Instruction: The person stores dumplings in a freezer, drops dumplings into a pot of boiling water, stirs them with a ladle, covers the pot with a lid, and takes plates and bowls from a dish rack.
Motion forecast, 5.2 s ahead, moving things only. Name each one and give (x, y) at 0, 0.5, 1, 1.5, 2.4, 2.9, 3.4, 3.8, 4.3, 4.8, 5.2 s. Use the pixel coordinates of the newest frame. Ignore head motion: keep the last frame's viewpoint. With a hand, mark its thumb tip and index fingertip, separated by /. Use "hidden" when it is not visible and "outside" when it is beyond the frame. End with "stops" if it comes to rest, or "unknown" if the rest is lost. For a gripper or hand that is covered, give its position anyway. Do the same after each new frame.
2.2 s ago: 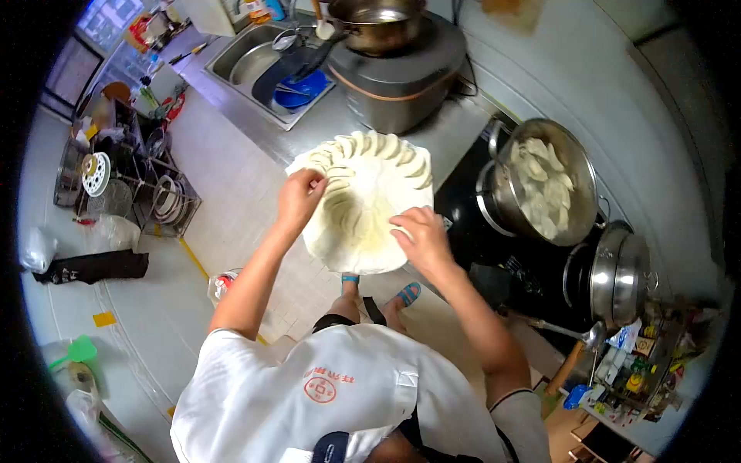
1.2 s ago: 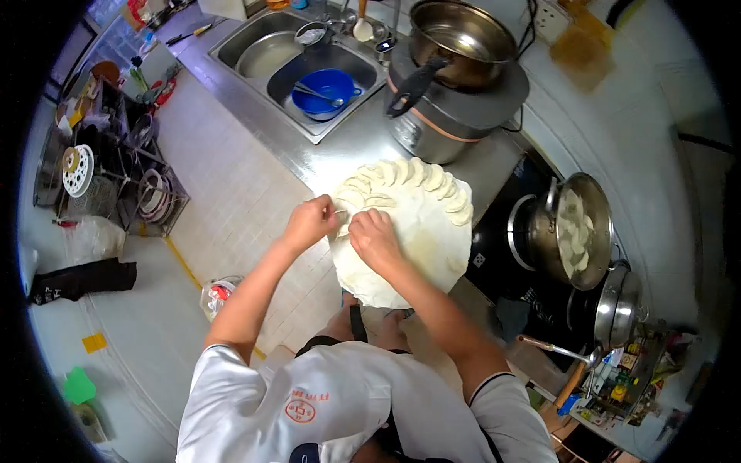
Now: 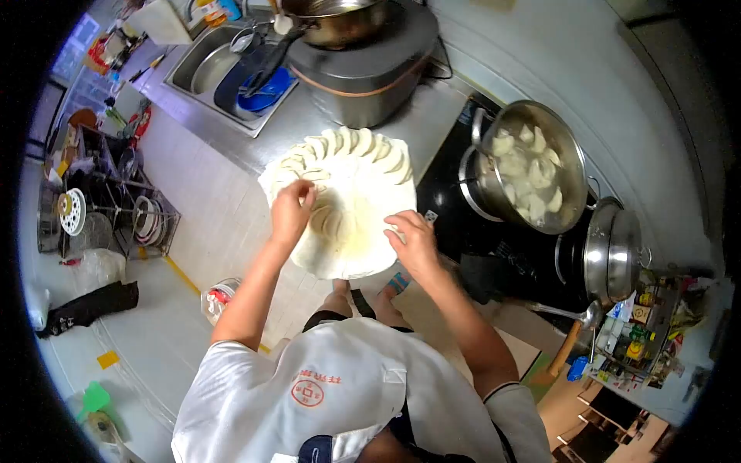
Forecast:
white dumpling: (320, 219) (310, 226) (308, 220) (552, 160) hidden hidden hidden hidden hidden hidden hidden
white dumpling: (332, 225) (325, 229) (337, 233) (559, 172) hidden hidden hidden hidden hidden hidden hidden
white dumpling: hidden (312, 200) (312, 200) (314, 201) (317, 203) (319, 198) (530, 167) hidden hidden hidden hidden
white dumpling: (397, 225) (397, 225) (397, 225) (398, 223) (399, 222) (399, 223) (545, 168) hidden hidden hidden hidden
white dumpling: hidden hidden hidden hidden hidden hidden (312, 177) (291, 174) (273, 172) (264, 170) (446, 140)
white dumpling: hidden hidden hidden hidden (315, 190) (315, 190) (315, 190) (315, 190) (315, 190) (308, 198) (493, 158)
left hand: (315, 189)/(312, 188) (310, 219)/(305, 218) (311, 216)/(307, 216) (540, 157)/(537, 150) (310, 214)/(304, 209) (310, 205)/(310, 202) (536, 167)/(531, 161) (505, 164)/(508, 153) (277, 178)/(278, 169) (278, 178)/(277, 173) (417, 144)/(415, 142)
right hand: (389, 234)/(389, 222) (332, 220)/(327, 215) (344, 229)/(344, 227) (561, 171)/(562, 168) (400, 233)/(403, 224) (405, 229)/(408, 225) (556, 174)/(557, 173) (537, 179)/(540, 167) (317, 190)/(312, 181) (318, 196)/(318, 196) (510, 162)/(513, 162)

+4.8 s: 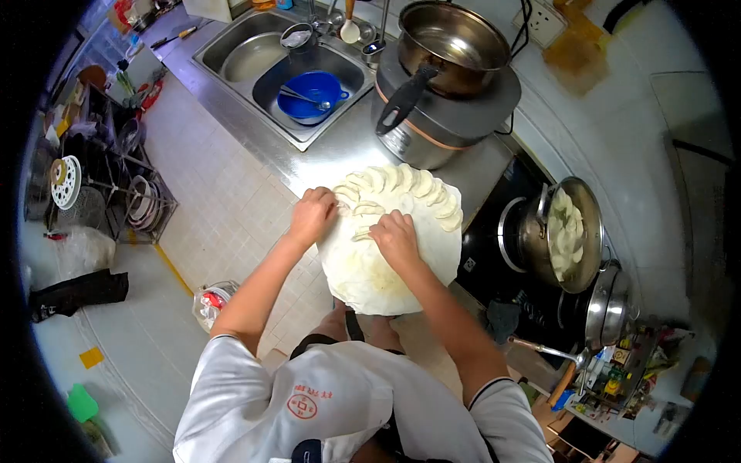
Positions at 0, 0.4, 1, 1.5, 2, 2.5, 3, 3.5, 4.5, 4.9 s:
white dumpling: (342, 207) (582, 258) hidden hidden hidden hidden hidden hidden hidden hidden
white dumpling: (364, 234) (555, 236) hidden hidden hidden hidden hidden hidden hidden hidden
white dumpling: (346, 193) (347, 192) (349, 191) (351, 190) (348, 191) (576, 229) hidden hidden hidden hidden
white dumpling: (368, 210) (368, 210) (368, 210) (369, 209) (380, 217) (583, 235) hidden hidden hidden hidden
white dumpling: hidden hidden hidden hidden hidden hidden (447, 199) (369, 173) (615, 255) hidden
white dumpling: hidden hidden hidden hidden hidden hidden (464, 197) (386, 176) (614, 266) hidden
left hand: (333, 208)/(333, 202) (518, 225)/(514, 221) (557, 240)/(555, 230) (342, 190)/(342, 183) (342, 199)/(342, 194) (578, 221)/(572, 217) (554, 226)/(557, 218) (356, 181)/(360, 171) (591, 233)/(587, 228) (571, 241)/(575, 235)
right hand: (378, 235)/(378, 236) (570, 244)/(570, 244) (574, 267)/(578, 261) (387, 212)/(387, 202) (397, 220)/(397, 218) (597, 238)/(596, 234) (576, 248)/(578, 240) (390, 182)/(392, 176) (599, 252)/(600, 254) (588, 265)/(591, 261)

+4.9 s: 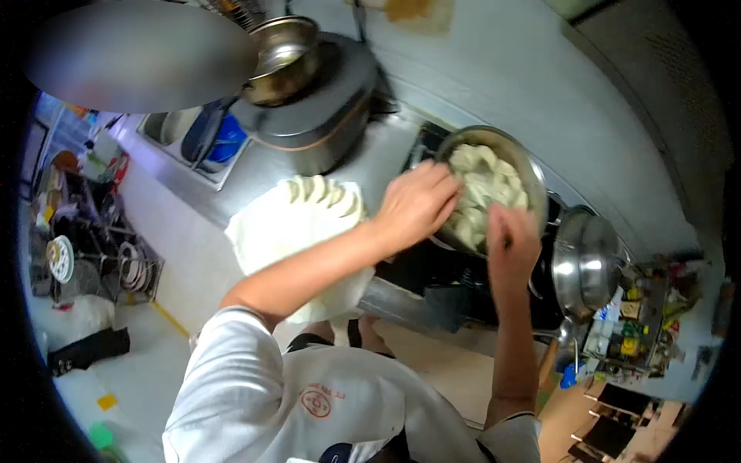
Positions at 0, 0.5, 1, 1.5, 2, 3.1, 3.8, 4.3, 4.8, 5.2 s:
white dumpling: (301, 189) (281, 184) (280, 188) (337, 204) (493, 173) hidden hidden hidden hidden hidden
white dumpling: (317, 189) (291, 183) (287, 189) (398, 207) (508, 199) hidden hidden hidden hidden hidden
white dumpling: hidden hidden hidden hidden hidden (320, 189) (495, 191) hidden hidden hidden
white dumpling: hidden hidden hidden hidden hidden (333, 194) (500, 203) hidden hidden hidden
left hand: (449, 195)/(451, 186) (275, 186)/(281, 175) (282, 188)/(284, 186) (329, 195)/(327, 196) (481, 170)/(485, 162) (320, 193)/(314, 195) (495, 191)/(482, 188) (311, 191)/(307, 196) (335, 215)/(330, 213) (348, 207)/(343, 206)
right hand: (486, 218)/(489, 212) (303, 191)/(310, 190) (305, 197)/(307, 197) (425, 211)/(429, 210) (514, 195)/(520, 191) (338, 196)/(345, 197) (508, 200)/(512, 206) (381, 255)/(390, 256) (356, 213)/(366, 219) (362, 230)/(372, 235)

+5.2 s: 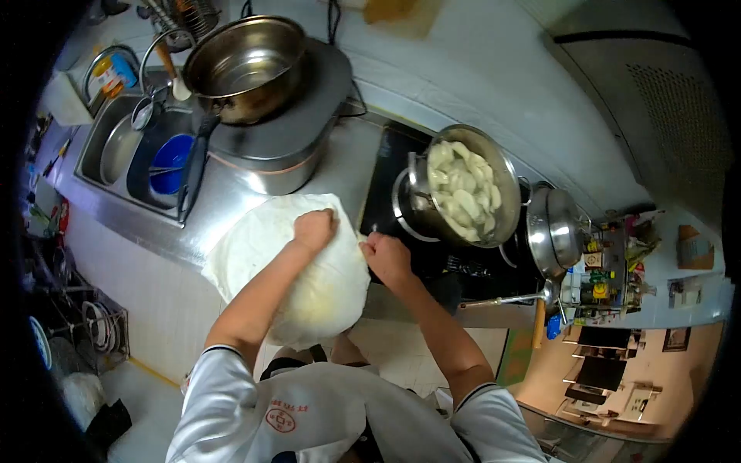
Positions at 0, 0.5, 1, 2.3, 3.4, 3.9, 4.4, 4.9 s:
round tray covered with white cloth: (292, 269) (292, 269) (292, 269) (92, 336) hidden hidden hidden hidden
white dumpling: (333, 216) (485, 190) hidden hidden hidden hidden hidden hidden
white dumpling: (361, 240) (501, 203) hidden hidden hidden hidden hidden hidden
left hand: (335, 221)/(328, 222) (484, 193)/(468, 192) (372, 246)/(363, 230) (103, 396)/(98, 380) unknown
right hand: (362, 244)/(370, 246) (499, 195)/(503, 200) (479, 311)/(475, 312) (110, 291)/(119, 284) unknown

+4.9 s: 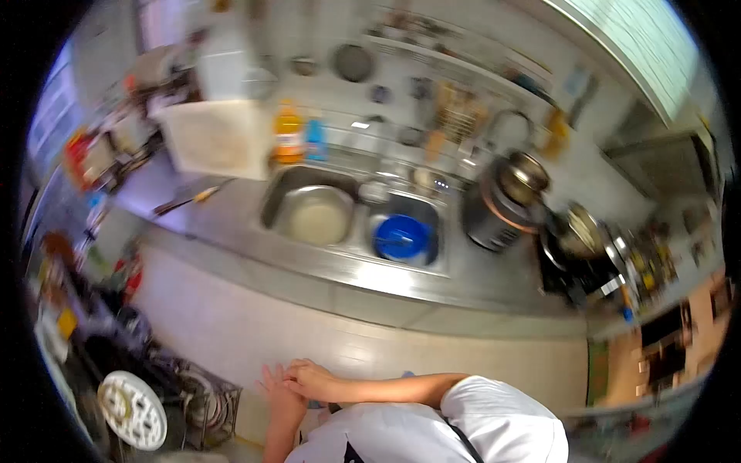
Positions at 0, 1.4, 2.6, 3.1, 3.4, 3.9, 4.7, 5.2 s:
steel ladle with wooden handle: (604, 289) (604, 289) (616, 287) (612, 257) (618, 249) (616, 245) (602, 256) (592, 247)
dark grey rag: (583, 291) (583, 291) (579, 285) (564, 271) (542, 276) stops
left hand: (309, 390)/(297, 371) (546, 292)/(552, 284) (573, 291)/(578, 281) (559, 277)/(562, 267) (539, 287)/(540, 275) stops
right hand: (285, 385)/(286, 380) (586, 321)/(585, 319) (606, 299)/(606, 297) (631, 278)/(631, 267) (642, 263)/(639, 255) (641, 248)/(638, 243) (624, 258)/(621, 257) (612, 251)/(608, 252)

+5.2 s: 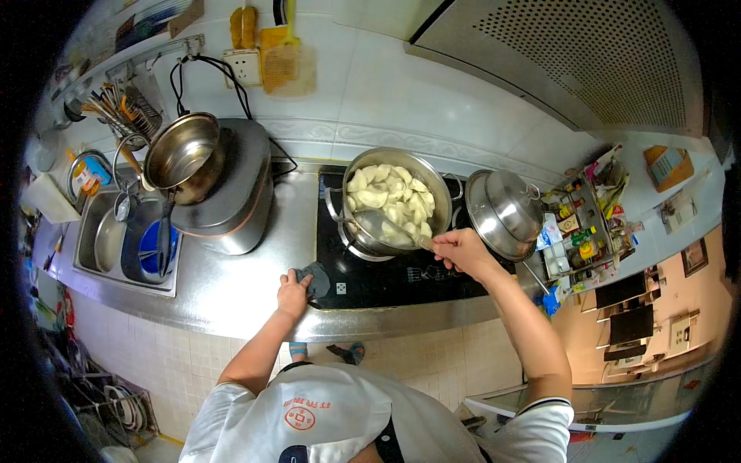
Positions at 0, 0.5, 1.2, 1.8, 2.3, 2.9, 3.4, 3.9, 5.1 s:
steel ladle with wooden handle: (402, 233) (409, 206) (402, 240) (415, 213) (468, 221) (448, 250) (356, 237) (175, 178) (166, 192)
left hand: (307, 295)/(311, 278) (307, 295)/(311, 277) (307, 295)/(311, 277) (303, 294)/(310, 278) (299, 294)/(304, 281) (302, 296)/(299, 289) (297, 313)/(295, 296) (267, 319)/(265, 303) (347, 327)/(344, 310)
right hand: (434, 248)/(432, 247) (440, 233)/(441, 232) (438, 262)/(439, 258) (433, 230)/(435, 230) (495, 272)/(491, 260) (455, 302)/(451, 288) (392, 313)/(374, 297) (178, 192)/(167, 202) (551, 208)/(550, 203)

